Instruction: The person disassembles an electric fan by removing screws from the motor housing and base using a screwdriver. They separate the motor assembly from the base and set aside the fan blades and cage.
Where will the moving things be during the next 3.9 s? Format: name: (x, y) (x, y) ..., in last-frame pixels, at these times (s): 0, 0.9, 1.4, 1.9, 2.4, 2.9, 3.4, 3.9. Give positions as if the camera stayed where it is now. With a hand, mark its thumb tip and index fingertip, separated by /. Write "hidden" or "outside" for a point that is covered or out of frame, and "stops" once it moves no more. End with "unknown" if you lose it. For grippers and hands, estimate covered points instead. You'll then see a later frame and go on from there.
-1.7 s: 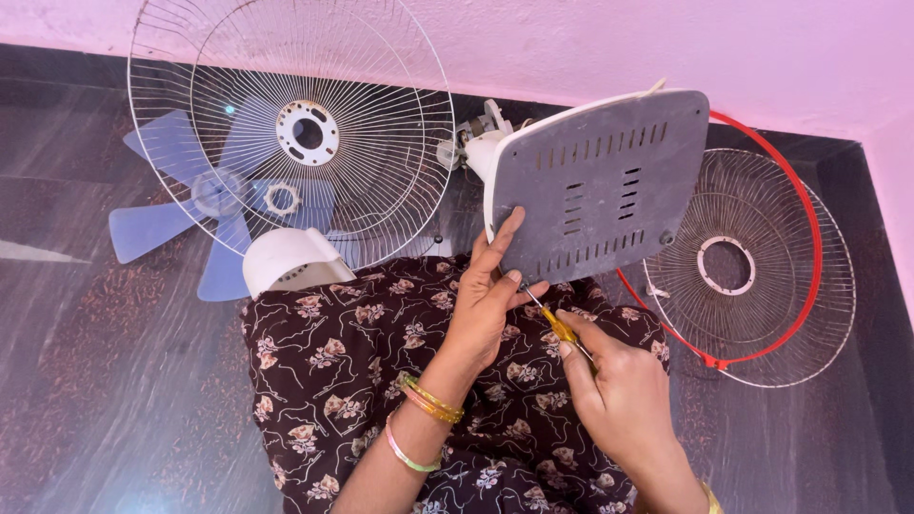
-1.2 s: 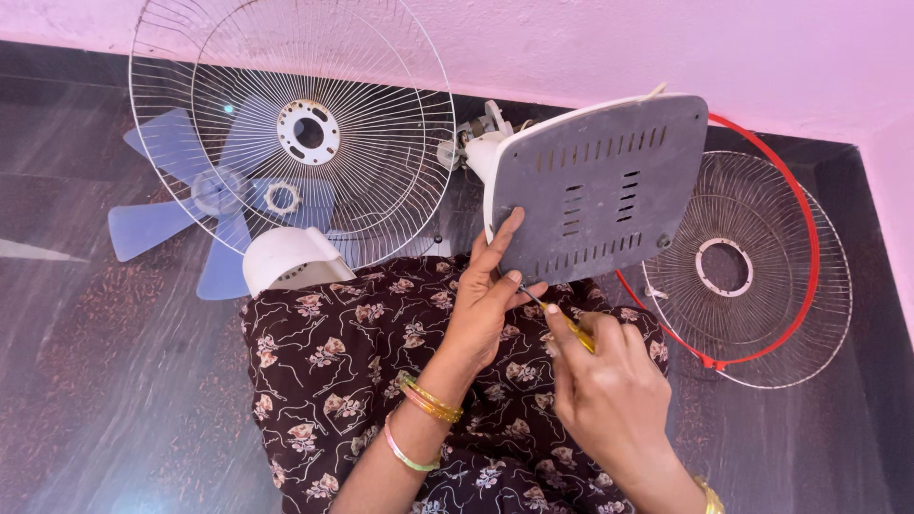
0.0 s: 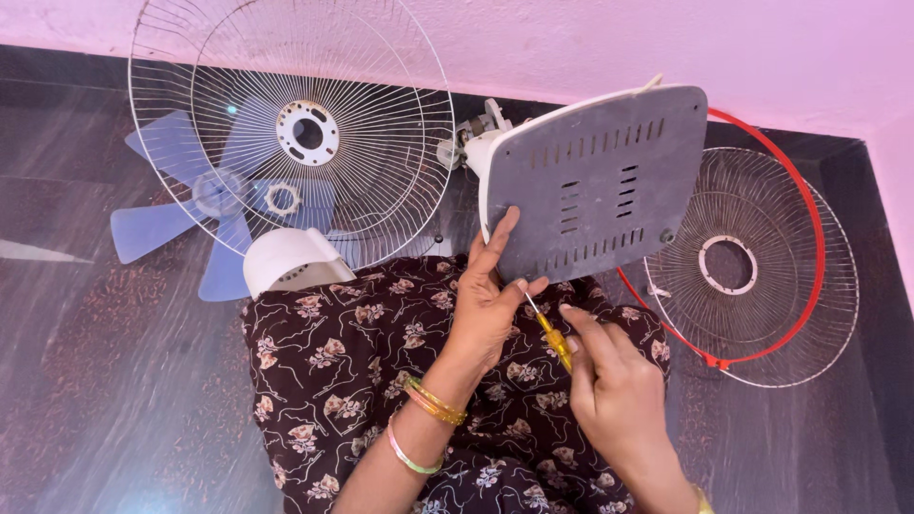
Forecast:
yellow-handled screwdriver: (554, 338) (537, 284) (537, 285) (555, 295) (541, 298) (540, 286) (563, 298) (587, 347)
left hand: (530, 284)/(519, 209) (516, 271)/(527, 217) (513, 266)/(527, 217) (512, 264)/(527, 217) (493, 254)/(521, 217) (494, 250)/(519, 216) (520, 274)/(525, 217) (530, 297)/(533, 217)
right hand: (570, 341)/(569, 307) (520, 290)/(538, 275) (523, 294)/(538, 271) (534, 294)/(542, 272) (530, 293)/(537, 277) (530, 292)/(542, 278) (540, 301)/(544, 270) (592, 352)/(571, 313)

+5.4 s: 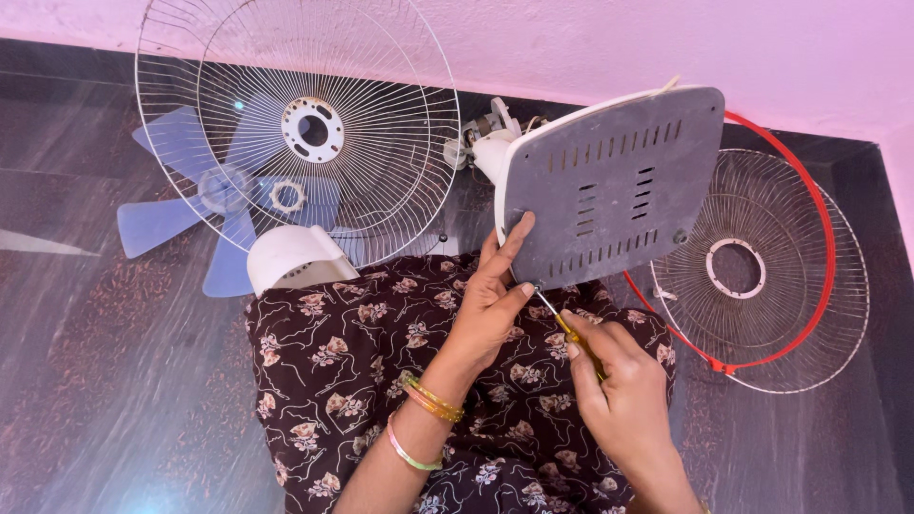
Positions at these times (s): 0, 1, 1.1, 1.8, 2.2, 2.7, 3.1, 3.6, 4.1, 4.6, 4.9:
yellow-handled screwdriver: (571, 336) (567, 324) (565, 321) (580, 330) (571, 326) (541, 322) (525, 325) (535, 320) (567, 329) (544, 353) (540, 351)
white fan stand with grey base plate: (611, 187) (612, 189) (612, 190) (609, 187) (608, 190) (602, 224) stops
left hand: (534, 294)/(537, 219) (533, 293)/(536, 218) (534, 293)/(536, 219) (533, 295)/(535, 221) (531, 297)/(532, 224) (520, 319)/(527, 271) (503, 298)/(491, 288) (499, 291)/(497, 272) (499, 286)/(499, 274) (502, 285)/(507, 270) (501, 285)/(508, 269)
right hand: (574, 347)/(570, 315) (574, 345)/(569, 307) (576, 346)/(570, 308) (582, 343)/(577, 314) (555, 328)/(560, 318) (519, 319)/(532, 309) (509, 318)/(516, 302) (513, 317)/(527, 301) (553, 340)/(558, 300) (536, 366)/(537, 334) (536, 364)/(536, 332)

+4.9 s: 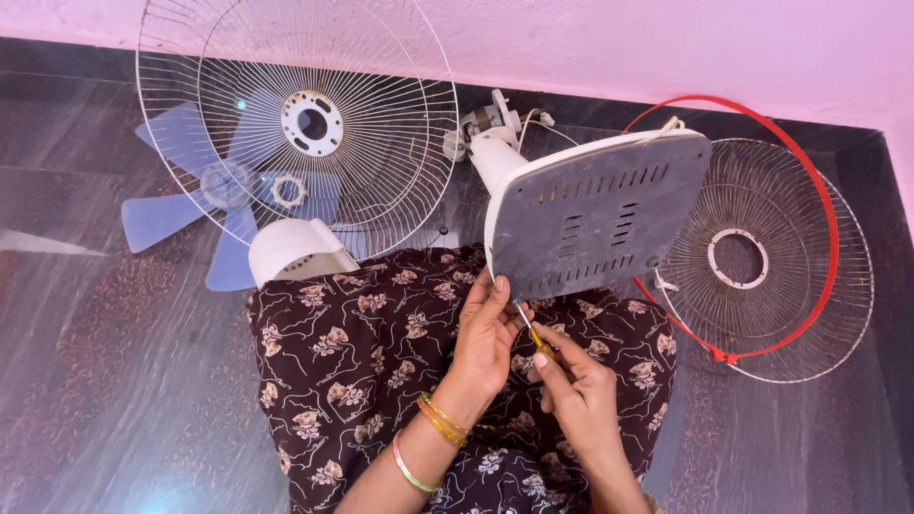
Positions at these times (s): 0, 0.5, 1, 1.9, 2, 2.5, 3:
left hand: (501, 280)/(508, 264) (501, 281)/(508, 271) (501, 283)/(507, 274) (508, 294)/(511, 287) (508, 293)/(516, 289) (496, 307)/(512, 297) (507, 340)/(489, 312)
right hand: (538, 359)/(537, 326) (537, 359)/(538, 326) (538, 357)/(535, 327) (555, 369)/(542, 334) (557, 370)/(543, 334) (560, 377)/(541, 340) (552, 375)/(534, 342)

